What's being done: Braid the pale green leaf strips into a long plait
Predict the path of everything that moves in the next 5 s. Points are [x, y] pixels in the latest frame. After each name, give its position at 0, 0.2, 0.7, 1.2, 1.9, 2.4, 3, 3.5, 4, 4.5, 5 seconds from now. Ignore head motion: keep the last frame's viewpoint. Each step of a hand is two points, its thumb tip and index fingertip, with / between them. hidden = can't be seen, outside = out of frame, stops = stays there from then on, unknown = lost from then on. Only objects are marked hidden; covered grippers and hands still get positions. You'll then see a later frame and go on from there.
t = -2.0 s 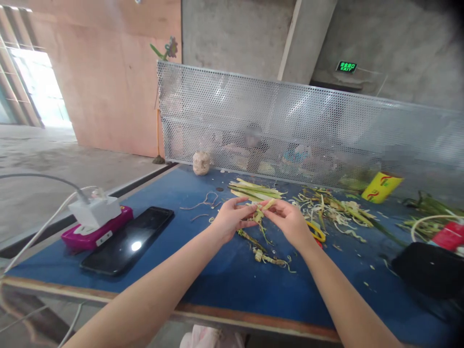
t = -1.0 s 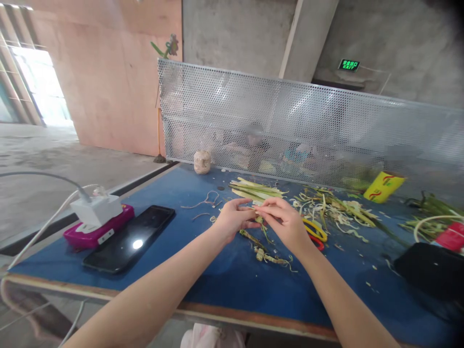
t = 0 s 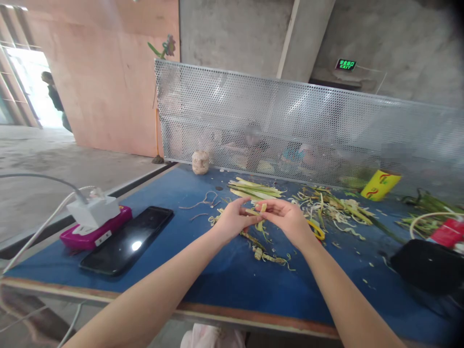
pale green leaf plait: [260, 212] [260, 212] [259, 218] [258, 222] [258, 222] [261, 218] [261, 213] [263, 216] [265, 212] stops
left hand: [266, 218]/[253, 198] [266, 217]/[256, 200] [261, 216]/[254, 202] [262, 219]/[259, 204] [264, 221]/[261, 209] [257, 225]/[263, 200] [256, 220]/[266, 196] [257, 221]/[265, 189] [262, 214]/[259, 179] [266, 209]/[256, 186] [268, 213]/[255, 187]
right hand: [261, 214]/[258, 204] [262, 212]/[260, 207] [264, 214]/[252, 216] [263, 225]/[258, 225] [261, 228]/[264, 230] [264, 217]/[264, 212] [265, 219]/[271, 210] [265, 217]/[270, 211] [267, 212]/[272, 200] [271, 210]/[276, 201] [267, 211]/[269, 208]

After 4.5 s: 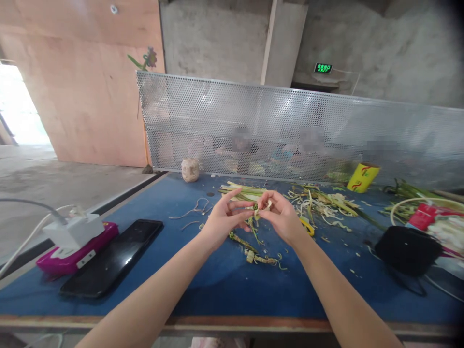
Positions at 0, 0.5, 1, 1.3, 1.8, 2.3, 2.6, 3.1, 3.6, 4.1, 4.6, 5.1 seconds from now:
pale green leaf plait: [254, 213] [252, 214] [249, 211] [248, 210] [249, 212] [250, 210] [247, 209] [247, 212] [251, 213] [243, 212] stops
left hand: [253, 213]/[244, 190] [255, 216]/[242, 191] [249, 211]/[237, 190] [247, 211]/[235, 191] [244, 213]/[222, 189] [246, 214]/[236, 190] [245, 209]/[241, 193] [245, 207]/[242, 193] [254, 219]/[239, 194] [246, 211]/[230, 192] [245, 211]/[232, 194] [245, 210]/[229, 185]
right hand: [258, 213]/[262, 204] [255, 215]/[256, 211] [253, 212]/[254, 202] [254, 208]/[254, 209] [257, 205]/[257, 209] [260, 201]/[260, 204] [257, 203]/[250, 200] [250, 214]/[251, 210] [254, 206]/[256, 216] [253, 222]/[240, 216] [248, 222]/[239, 223] [249, 211]/[250, 211]

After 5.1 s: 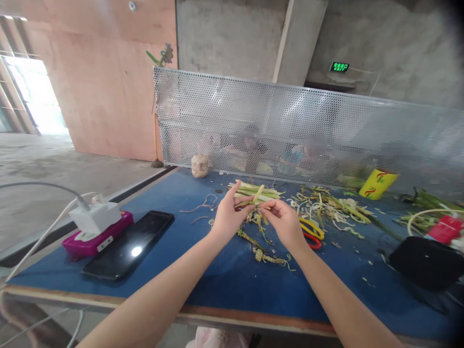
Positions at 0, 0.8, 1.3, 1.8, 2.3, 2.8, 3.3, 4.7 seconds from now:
pale green leaf plait: [255, 208] [257, 206] [256, 208] [258, 209] [260, 210] [258, 214] [256, 210] [261, 217]
left hand: [256, 207]/[240, 182] [257, 206]/[235, 190] [251, 207]/[254, 207] [258, 209]/[240, 187] [263, 213]/[243, 187] [265, 211]/[254, 192] [261, 214]/[256, 195] [261, 210]/[247, 191]
right hand: [260, 208]/[261, 209] [260, 207]/[263, 206] [266, 216]/[255, 210] [261, 207]/[262, 212] [264, 205]/[267, 208] [265, 210]/[254, 203] [261, 211]/[259, 192] [264, 212]/[262, 212]

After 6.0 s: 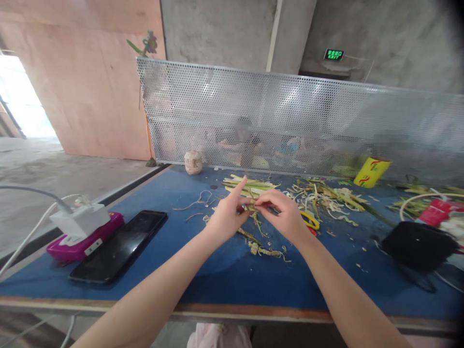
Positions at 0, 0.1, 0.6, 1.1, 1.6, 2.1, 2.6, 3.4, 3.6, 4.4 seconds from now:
left hand: [252, 211]/[246, 177] [252, 212]/[247, 176] [252, 212]/[249, 176] [252, 212]/[249, 175] [253, 203]/[233, 174] [255, 201]/[236, 174] [257, 203]/[240, 171] [253, 210]/[251, 176] [253, 213]/[257, 177] [255, 206]/[236, 169]
right hand: [260, 206]/[257, 208] [260, 206]/[259, 207] [257, 207]/[261, 204] [255, 207]/[263, 201] [256, 201]/[260, 200] [259, 201]/[260, 194] [262, 199]/[264, 194] stops

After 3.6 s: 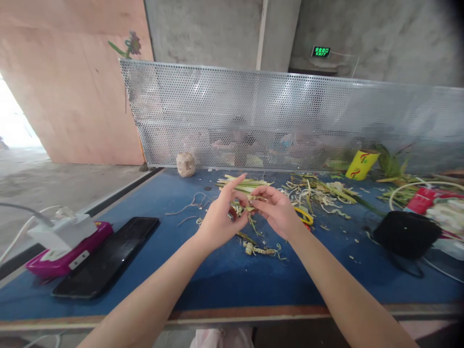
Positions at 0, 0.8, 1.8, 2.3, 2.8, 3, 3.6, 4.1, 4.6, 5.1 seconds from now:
left hand: [246, 213]/[246, 177] [247, 207]/[226, 170] [254, 217]/[238, 179] [248, 202]/[227, 174] [243, 199]/[224, 175] [242, 197]/[226, 176] [251, 210]/[234, 181] [251, 210]/[235, 179] [245, 197]/[231, 179] [246, 199]/[229, 175]
right hand: [252, 201]/[256, 195] [251, 200]/[256, 197] [257, 198]/[256, 192] [249, 207]/[244, 191] [247, 208]/[244, 201] [247, 208]/[243, 199] [252, 203]/[245, 202] [249, 204]/[244, 202] [247, 203]/[248, 187] [252, 192]/[252, 198]

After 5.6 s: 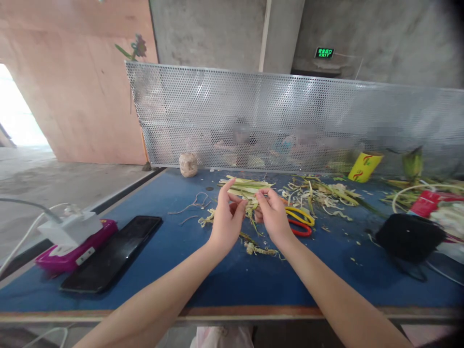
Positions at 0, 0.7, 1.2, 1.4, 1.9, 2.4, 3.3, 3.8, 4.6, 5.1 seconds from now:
left hand: [248, 201]/[236, 181] [241, 195]/[231, 186] [242, 201]/[239, 188] [241, 200]/[235, 186] [241, 198]/[231, 184] [246, 200]/[224, 173] [252, 209]/[234, 185] [252, 215]/[245, 195] [247, 207]/[232, 175] [245, 201]/[224, 175]
right hand: [256, 191]/[258, 197] [262, 188]/[268, 196] [244, 204]/[242, 197] [243, 204]/[240, 194] [249, 198]/[247, 204] [247, 201]/[247, 205] [249, 199]/[251, 200] [253, 195]/[253, 199] [246, 210]/[249, 192] [248, 209]/[244, 191]

